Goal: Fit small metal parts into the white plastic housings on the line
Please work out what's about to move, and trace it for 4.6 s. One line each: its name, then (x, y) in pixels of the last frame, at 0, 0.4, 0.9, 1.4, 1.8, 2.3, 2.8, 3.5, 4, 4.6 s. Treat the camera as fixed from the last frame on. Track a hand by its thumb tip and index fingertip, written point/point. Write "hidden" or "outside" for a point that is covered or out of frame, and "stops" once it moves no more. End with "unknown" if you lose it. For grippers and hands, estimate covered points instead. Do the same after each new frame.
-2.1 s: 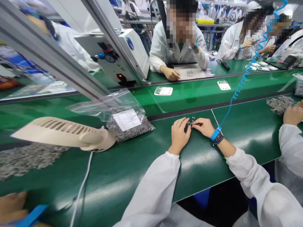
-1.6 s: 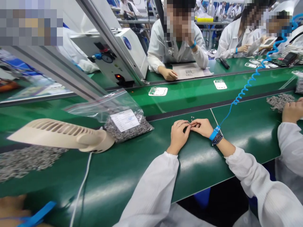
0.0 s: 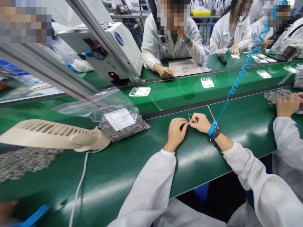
right hand: (190, 124)/(196, 122) (188, 124)/(188, 121) (187, 123)/(187, 124) (187, 123)/(186, 123) (187, 123)/(187, 123) (187, 124)/(187, 125) (193, 117)/(193, 121) (197, 112)/(199, 118) (196, 115)/(196, 115) (188, 124)/(187, 123)

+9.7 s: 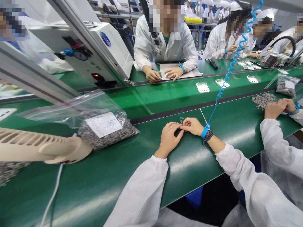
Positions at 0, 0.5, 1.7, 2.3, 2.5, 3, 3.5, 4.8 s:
left hand: (183, 130)/(183, 127) (181, 129)/(182, 128) (179, 127)/(181, 128) (179, 127)/(180, 127) (179, 127)/(179, 128) (177, 126)/(178, 122) (177, 126)/(176, 121) (185, 131)/(182, 122)
right hand: (178, 129)/(183, 127) (176, 129)/(182, 127) (181, 128)/(180, 128) (181, 128)/(180, 128) (180, 129)/(179, 128) (180, 127)/(180, 126) (196, 115)/(194, 115) (234, 108)/(232, 112)

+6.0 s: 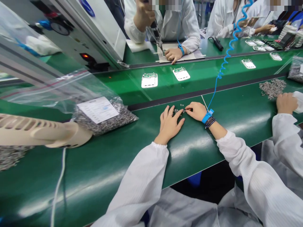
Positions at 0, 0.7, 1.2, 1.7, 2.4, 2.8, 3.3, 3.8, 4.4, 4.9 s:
left hand: (183, 119)/(182, 110) (181, 117)/(178, 108) (179, 117)/(178, 108) (179, 117)/(179, 109) (178, 116)/(175, 104) (180, 116)/(183, 112) (179, 117)/(181, 113) (170, 115)/(175, 112) (176, 116)/(178, 114) (176, 116)/(178, 115)
right hand: (186, 110)/(185, 110) (188, 106)/(186, 106) (192, 106)/(188, 102) (195, 106)/(191, 105) (195, 106)/(191, 105) (184, 115)/(179, 114) (189, 112)/(185, 111) (181, 123)/(180, 121) (188, 113)/(186, 114) (236, 104)/(231, 104)

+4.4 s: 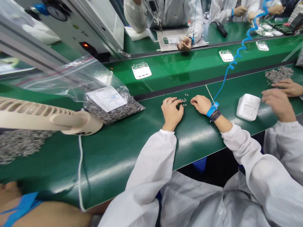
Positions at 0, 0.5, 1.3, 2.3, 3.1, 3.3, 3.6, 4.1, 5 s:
white plastic housing: (248, 107) (250, 108) (200, 115) (195, 120) (195, 120) (195, 120) (197, 119) (197, 120) (109, 151)
left hand: (181, 105)/(183, 103) (181, 105)/(183, 104) (198, 115)/(196, 104) (190, 112)/(192, 103) (190, 113)/(192, 103) (190, 112)/(192, 103) (191, 112)/(193, 103) (196, 116)/(194, 106) (120, 149)/(98, 141)
right hand: (192, 103)/(190, 104) (241, 92)/(236, 93) (204, 103)/(203, 104) (197, 112)/(196, 113) (197, 112)/(196, 115) (197, 114)/(196, 117) (201, 112)/(193, 109) (198, 109)/(196, 108) (199, 102)/(197, 103)

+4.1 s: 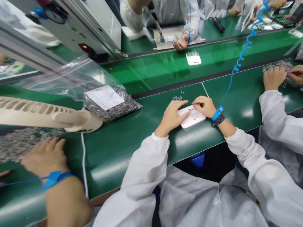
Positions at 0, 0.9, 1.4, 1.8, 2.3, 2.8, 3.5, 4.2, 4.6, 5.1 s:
white plastic housing: (191, 117) (105, 147) (90, 146) (90, 147) (90, 147) hidden hidden hidden hidden hidden
left hand: (190, 113)/(189, 103) (117, 145)/(95, 138) (118, 140)/(105, 132) (169, 111)/(169, 104) (182, 102)/(180, 95) (181, 103)/(183, 98) (183, 102)/(185, 102) (183, 103)/(184, 103) stops
right hand: (193, 106)/(191, 105) (195, 99)/(193, 100) (191, 91)/(191, 93) (193, 91)/(191, 91) (181, 93)/(179, 91) (184, 97)/(183, 96) (184, 101)/(184, 100) stops

